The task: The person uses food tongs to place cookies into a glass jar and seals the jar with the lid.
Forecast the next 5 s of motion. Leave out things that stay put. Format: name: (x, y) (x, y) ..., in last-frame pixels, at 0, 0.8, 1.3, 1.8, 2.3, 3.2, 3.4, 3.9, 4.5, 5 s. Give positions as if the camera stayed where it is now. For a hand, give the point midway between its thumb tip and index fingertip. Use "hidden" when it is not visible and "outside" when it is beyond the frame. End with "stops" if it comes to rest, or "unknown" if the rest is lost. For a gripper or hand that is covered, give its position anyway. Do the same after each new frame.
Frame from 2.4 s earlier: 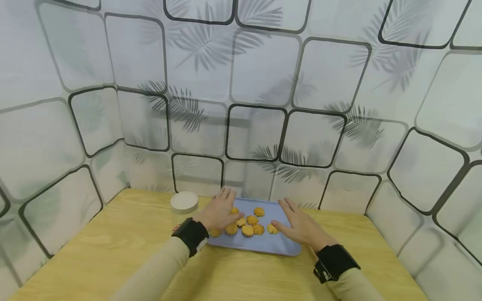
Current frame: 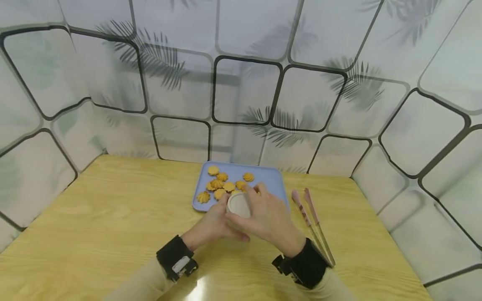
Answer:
white round jar lid: (241, 205) (239, 207) (239, 210) (240, 204) (243, 204) (243, 203) (242, 202) (242, 202) (280, 207) (275, 235)
left hand: (245, 215) (246, 218) (245, 220) (243, 208) (245, 203) (247, 212) stops
right hand: (233, 200) (233, 206) (232, 211) (234, 204) (236, 203) (234, 198) (240, 206) (236, 203) (268, 207) (270, 235)

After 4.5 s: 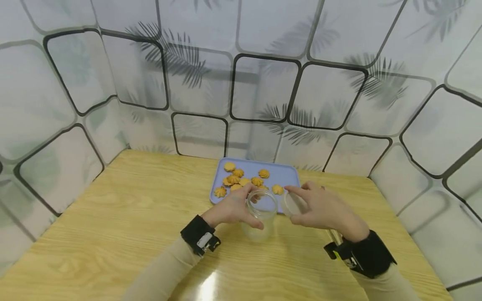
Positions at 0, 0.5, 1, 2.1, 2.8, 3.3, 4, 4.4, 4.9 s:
white round jar lid: (297, 203) (291, 231) stops
pink food tongs: (334, 234) (334, 234) (334, 234) (314, 201) (299, 205) (296, 203) (296, 203) (299, 203) (305, 208)
golden cookie: (278, 190) (278, 190) (278, 190) (278, 190) (278, 190) (278, 190) (279, 186) (279, 183) (261, 202)
right hand: (285, 203) (285, 231) (324, 216) (324, 211) (308, 213) (305, 210) (308, 211) (316, 212) (321, 219)

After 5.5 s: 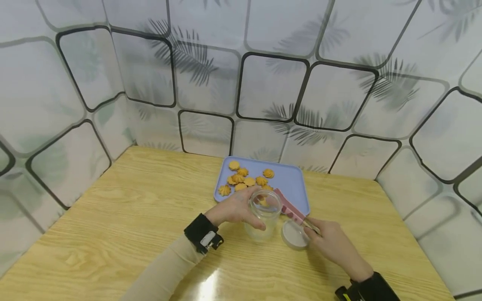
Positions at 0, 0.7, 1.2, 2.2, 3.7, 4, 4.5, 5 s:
pink food tongs: (294, 215) (297, 211) (310, 209) (302, 221) (289, 204) (291, 206) (303, 201) (288, 213)
golden cookie: (264, 201) (270, 194) (274, 183) (263, 202) (255, 231) stops
golden cookie: (267, 189) (267, 189) (267, 189) (267, 189) (267, 189) (267, 189) (263, 201) (263, 201)
right hand: (304, 222) (307, 220) (322, 224) (317, 235) (299, 212) (301, 214) (313, 211) (297, 223)

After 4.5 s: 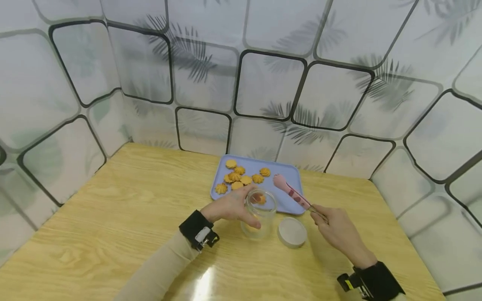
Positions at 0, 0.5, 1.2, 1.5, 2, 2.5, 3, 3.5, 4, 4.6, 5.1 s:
pink food tongs: (300, 199) (285, 211) (287, 209) (297, 202) (298, 212) (296, 213) (297, 214) (298, 210) (300, 211) (295, 211) (301, 210)
golden cookie: (261, 199) (261, 199) (264, 197) (277, 199) (277, 199) (277, 199) (277, 199) (277, 199) (277, 199) (276, 197) (279, 191)
right hand: (310, 209) (294, 221) (298, 216) (306, 214) (306, 223) (307, 219) (309, 219) (309, 215) (308, 217) (304, 227) (310, 227)

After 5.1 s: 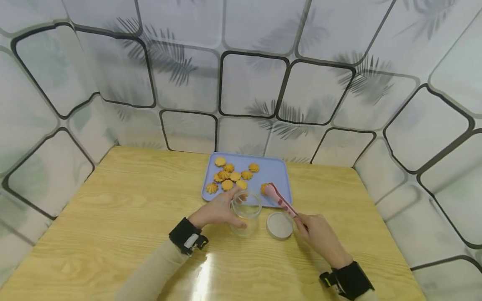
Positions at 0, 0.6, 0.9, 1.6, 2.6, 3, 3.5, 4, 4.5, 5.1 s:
pink food tongs: (286, 207) (288, 216) (280, 221) (277, 220) (261, 199) (260, 199) (270, 196) (277, 209) (275, 220) (274, 221)
golden cookie: (265, 189) (256, 191) (247, 197) (244, 206) (243, 211) (243, 211) (243, 211) (242, 212) hidden hidden
golden cookie: (241, 185) (241, 185) (241, 185) (241, 185) (241, 185) (240, 185) (247, 178) (249, 184) (245, 198) (243, 200)
right hand: (295, 222) (298, 230) (291, 233) (290, 235) (267, 207) (265, 206) (276, 209) (285, 220) (285, 231) (282, 231)

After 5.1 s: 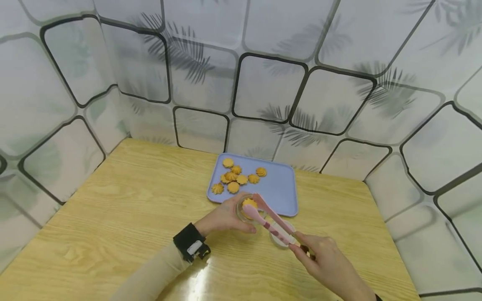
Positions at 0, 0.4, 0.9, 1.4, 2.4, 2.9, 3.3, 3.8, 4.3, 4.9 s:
pink food tongs: (281, 228) (281, 228) (273, 201) (260, 202) (276, 198) (284, 212) (290, 225) (289, 225) (288, 205) (263, 194)
golden cookie: (250, 204) (247, 213) (248, 214) (248, 216) (247, 215) (247, 215) hidden hidden hidden hidden
golden cookie: (233, 187) (233, 187) (233, 187) (233, 187) (244, 179) (249, 193) (253, 205) (247, 214) stops
right hand: (289, 240) (290, 241) (282, 217) (266, 210) (279, 210) (294, 227) (301, 242) (300, 243) (296, 219) (275, 202)

